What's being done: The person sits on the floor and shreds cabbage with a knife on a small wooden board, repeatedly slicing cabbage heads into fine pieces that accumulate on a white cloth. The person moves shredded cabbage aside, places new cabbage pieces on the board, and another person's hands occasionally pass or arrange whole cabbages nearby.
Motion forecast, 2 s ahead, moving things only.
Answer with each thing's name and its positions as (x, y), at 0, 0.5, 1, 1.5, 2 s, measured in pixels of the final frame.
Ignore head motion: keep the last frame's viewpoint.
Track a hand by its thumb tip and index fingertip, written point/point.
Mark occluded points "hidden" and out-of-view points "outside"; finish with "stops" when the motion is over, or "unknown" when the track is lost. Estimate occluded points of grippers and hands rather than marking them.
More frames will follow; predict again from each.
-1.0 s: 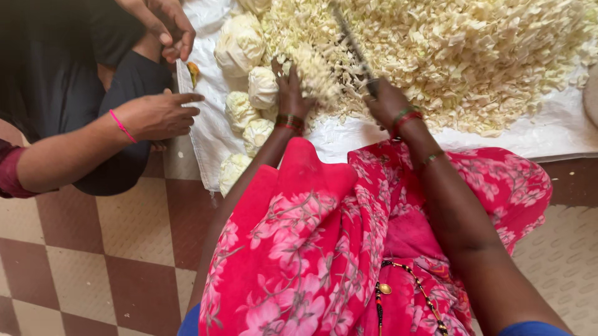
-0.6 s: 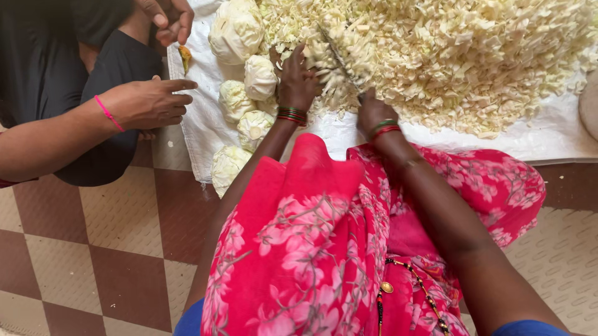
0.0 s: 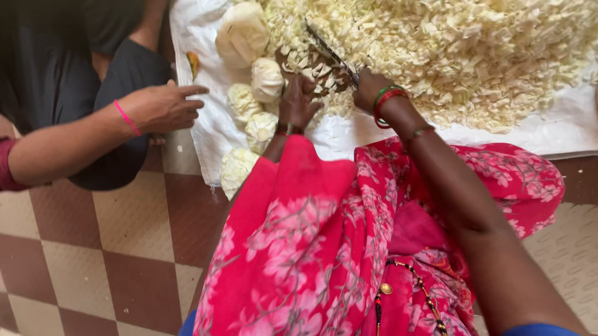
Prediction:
long knife with black handle: (335, 56) (370, 34) (358, 79) (333, 71) (336, 50)
left hand: (177, 76)/(203, 80) (246, 127)/(256, 120) (216, 128)/(217, 123) (203, 113)/(200, 111) (203, 77)/(198, 79)
right hand: (357, 99)/(367, 89) (377, 82)/(389, 79) (367, 109)/(376, 96) (358, 112)/(365, 95) (363, 90)/(369, 79)

